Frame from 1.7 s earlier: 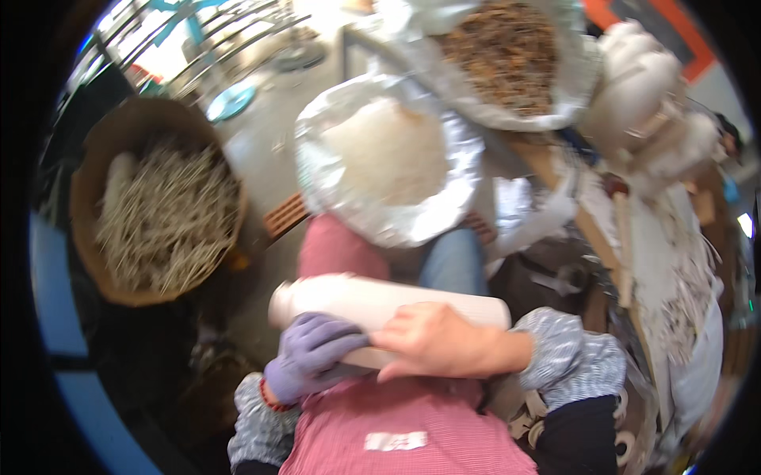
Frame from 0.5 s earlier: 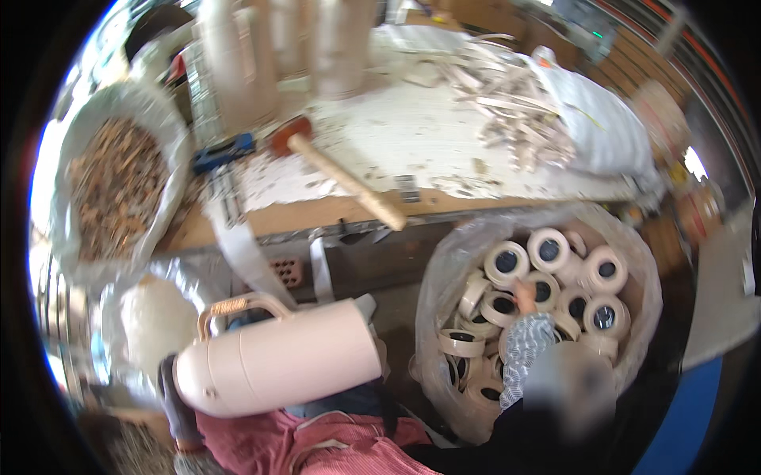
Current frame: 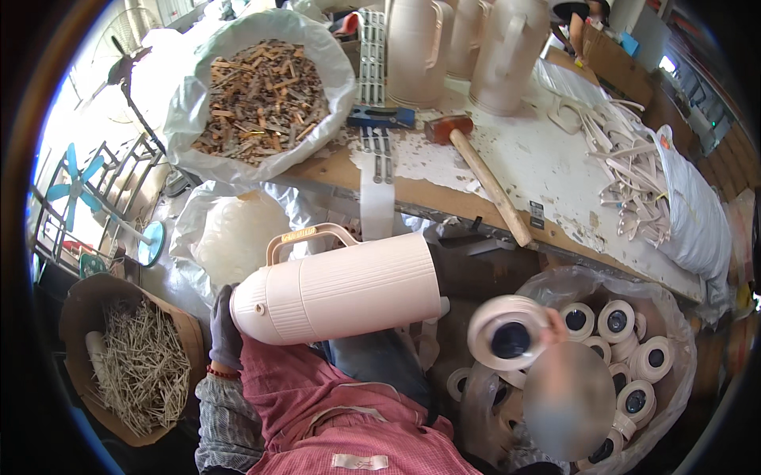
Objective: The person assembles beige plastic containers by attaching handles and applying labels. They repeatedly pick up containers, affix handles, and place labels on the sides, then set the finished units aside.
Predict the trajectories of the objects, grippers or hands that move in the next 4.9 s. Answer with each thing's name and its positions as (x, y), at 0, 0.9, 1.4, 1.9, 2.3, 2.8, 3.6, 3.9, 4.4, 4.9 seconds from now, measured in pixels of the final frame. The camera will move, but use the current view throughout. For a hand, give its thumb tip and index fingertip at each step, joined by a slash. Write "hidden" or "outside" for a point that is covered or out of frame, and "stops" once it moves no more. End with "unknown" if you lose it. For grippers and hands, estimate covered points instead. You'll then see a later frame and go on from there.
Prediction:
beige thermos jug shell: (337, 291) (208, 345) (200, 321) (238, 354) (265, 320) (275, 351) (254, 367) (227, 382) (190, 415) (186, 432)
round beige base cap with dark center: (509, 334) (252, 291) (279, 255) hidden hidden hidden hidden hidden hidden hidden
beige U-shaped carry handle: hidden hidden hidden hidden hidden (623, 237) (561, 104) (244, 204) (196, 279) (223, 281)
left hand: (225, 295)/(234, 285) (208, 365)/(211, 358) (130, 365)/(128, 355) (161, 323)/(158, 290) (195, 293)/(183, 287) (235, 374)/(208, 376) (264, 392)/(239, 400) (276, 422)/(242, 429) (200, 356)/(213, 341) (243, 367)/(248, 355)
right hand: (542, 327)/(546, 306) (271, 337)/(251, 302) (296, 266)/(289, 248) (396, 248)/(391, 239) (598, 199)/(602, 201) (602, 255)/(619, 249) (535, 155)/(540, 148) (297, 301)/(289, 286) (272, 339)/(262, 320) (289, 323)/(279, 313)

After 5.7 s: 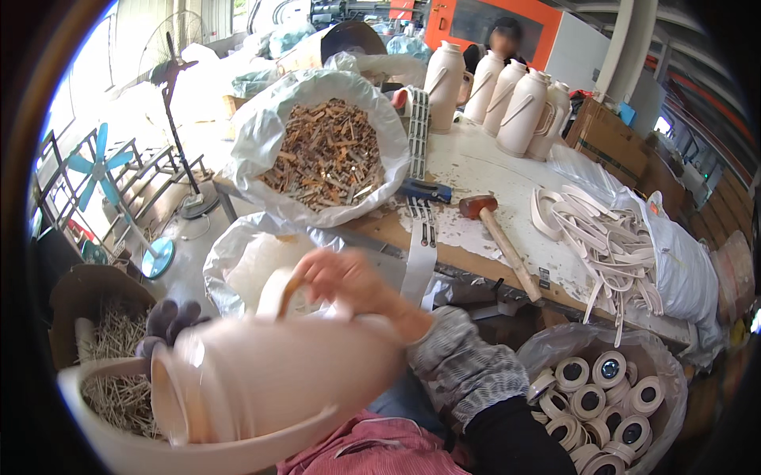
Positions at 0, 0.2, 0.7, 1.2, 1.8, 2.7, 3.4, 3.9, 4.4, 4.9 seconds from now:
beige thermos jug shell: (279, 378) (445, 155) (526, 130) (480, 114) stops
beige thermos jug shell: hidden hidden hidden hidden outside (327, 380) (299, 383) (300, 381) (317, 388) (308, 412)
beige U-shaped carry handle: (131, 451) (410, 213) (509, 121) hidden hidden hidden hidden hidden hidden hidden
small dark label sticker: hidden hidden hidden hidden hidden (288, 303) (294, 381) (296, 380) (327, 390) (330, 431)
left hand: (189, 357)/(184, 346) (260, 382)/(270, 369) (288, 385)/(294, 372) (217, 451)/(214, 446) outside (220, 369)/(206, 341) (227, 324)/(232, 324) (229, 332)/(235, 331) (235, 350)/(241, 351) (230, 396)/(235, 400)
right hand: (321, 269)/(307, 258) (526, 147)/(526, 133) (536, 151)/(553, 135) (447, 223)/(441, 212) (413, 223)/(414, 218) (318, 337)/(307, 307) (299, 371)/(304, 366) (299, 371)/(305, 363) (320, 343)/(314, 346) (297, 373)/(296, 379)

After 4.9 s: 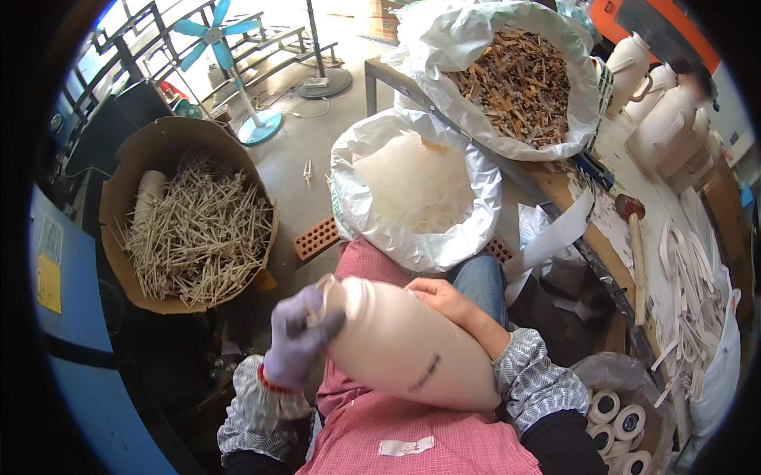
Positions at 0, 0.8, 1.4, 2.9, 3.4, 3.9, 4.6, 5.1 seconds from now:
beige thermos jug shell: (410, 344) (171, 144) (456, 256) (391, 347) (421, 338) (438, 362) (446, 359) (434, 328)
left hand: (340, 308)/(341, 312) (154, 162)/(134, 144) (504, 296)/(531, 229) (334, 397)/(324, 350) (382, 308)/(376, 298) (417, 319)/(424, 306) (430, 304)/(422, 309) (406, 347)/(416, 321)
right hand: (405, 293)/(397, 299) (467, 205)/(464, 211) (542, 272)/(535, 257) (586, 445)/(590, 440) (517, 134)/(524, 134) (444, 308)/(447, 297) (447, 283)/(451, 275) (520, 115)/(524, 115)

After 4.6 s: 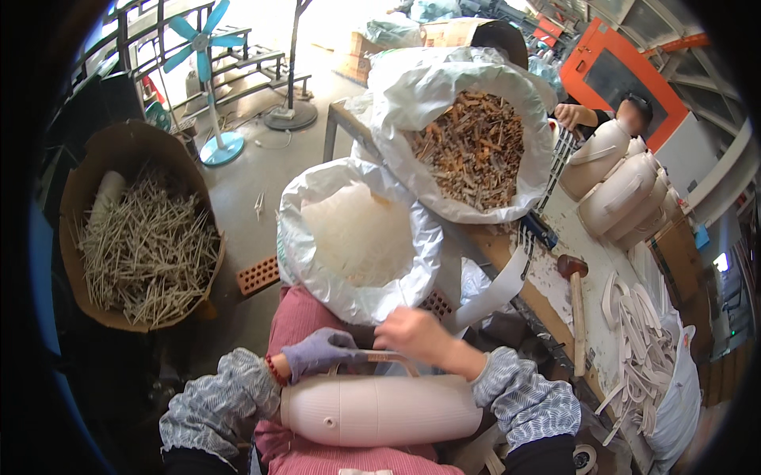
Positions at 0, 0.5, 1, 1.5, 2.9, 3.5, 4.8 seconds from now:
beige thermos jug shell: (380, 410) (367, 383) (353, 398) (342, 398) (489, 323) (460, 299) (372, 331)
wooden-handled mallet: (577, 309) (577, 309) (577, 309) (577, 309) (543, 264) (573, 296) (573, 296)
small dark label sticker: hidden hidden hidden hidden (444, 329) hidden (289, 364)
small copper-colored trim piece: hidden hidden (369, 378) (336, 427) (513, 271) (485, 250) (366, 276)
left hand: (364, 358)/(357, 361) (339, 398)/(350, 374) (333, 434)/(333, 396) (325, 442)/(320, 409) (446, 233)/(439, 234) (417, 214)/(418, 215) (275, 301)/(282, 282)
right hand: (382, 339)/(387, 331) (472, 177)/(476, 177) (371, 391)/(362, 378) (350, 438)/(346, 430) (538, 274)/(548, 263) (538, 452)/(543, 452) (473, 388)/(491, 369)

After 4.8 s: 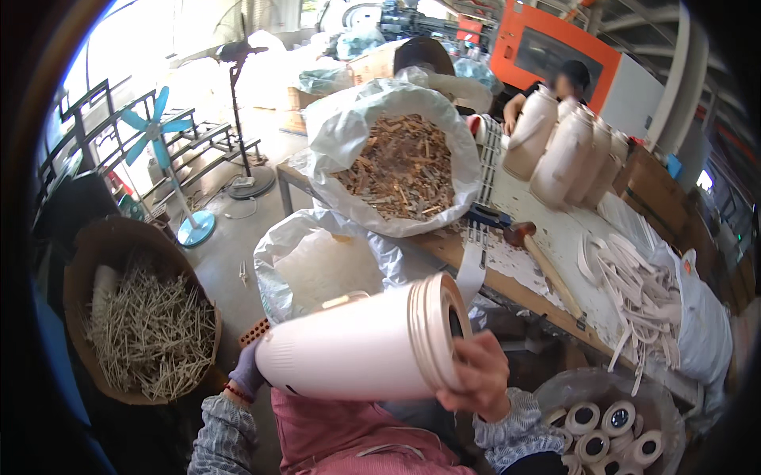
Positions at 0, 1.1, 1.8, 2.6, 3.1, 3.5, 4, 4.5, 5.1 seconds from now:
beige thermos jug shell: (354, 347) (350, 392) (388, 404) (369, 417) (391, 425) (345, 335) (592, 194) (581, 197) (551, 203)
beige thermos jug shell: hidden hidden hidden hidden hidden hidden hidden outside (218, 421)
beige U-shaped carry handle: hidden hidden (574, 243) (377, 305) (365, 313) (217, 196) hidden hidden hidden
left hand: (274, 346)/(277, 329) (288, 375)/(293, 359) (376, 426)/(389, 397) (343, 380)/(341, 384) (349, 386)/(352, 382) (262, 300)/(273, 274) outside outside outside/(225, 472)
right hand: (441, 368)/(449, 346) (374, 363)/(370, 365) (586, 264)/(589, 250) (408, 379)/(396, 365) (418, 372)/(402, 369) (374, 276)/(364, 249) (614, 185)/(633, 180) (443, 172)/(441, 160) (269, 391)/(270, 401)

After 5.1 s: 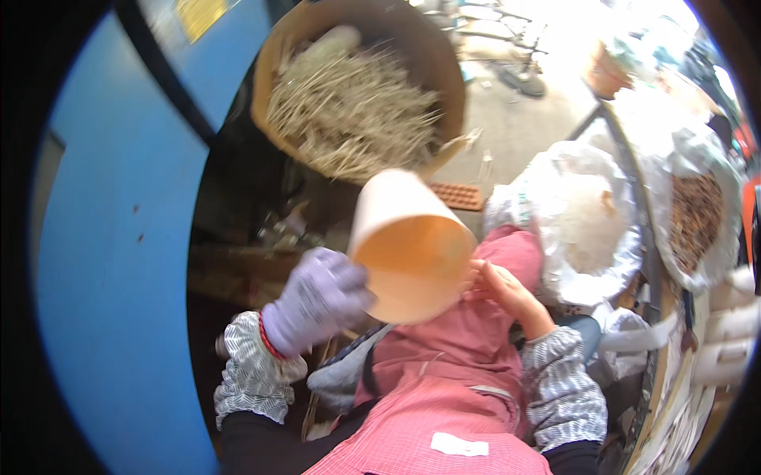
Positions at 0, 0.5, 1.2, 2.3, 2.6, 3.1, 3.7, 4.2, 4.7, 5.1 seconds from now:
beige thermos jug shell: (408, 243) (558, 208) (530, 218) (597, 255) (586, 253) (592, 241) (593, 263) (607, 273) (607, 268) (515, 301)
translucent sealing ring: hidden hidden hidden hidden (679, 292) (670, 286) (641, 314) (617, 335) (589, 150) hidden
left hand: (359, 309)/(368, 300) (611, 222)/(596, 100) (507, 181)/(471, 180) (644, 310)/(678, 290) (631, 308)/(667, 250) (632, 301)/(660, 241) (627, 336)/(673, 297) (601, 335)/(640, 325) (581, 162)/(562, 166) (461, 219)/(460, 223)
right hand: (486, 262)/(462, 265) (579, 283)/(592, 276) (572, 224)/(570, 210) (658, 301)/(652, 307) (681, 296)/(677, 294) (660, 307)/(667, 280) (636, 327)/(635, 321) (608, 344)/(608, 340) (671, 333)/(671, 325) (673, 329)/(677, 320)

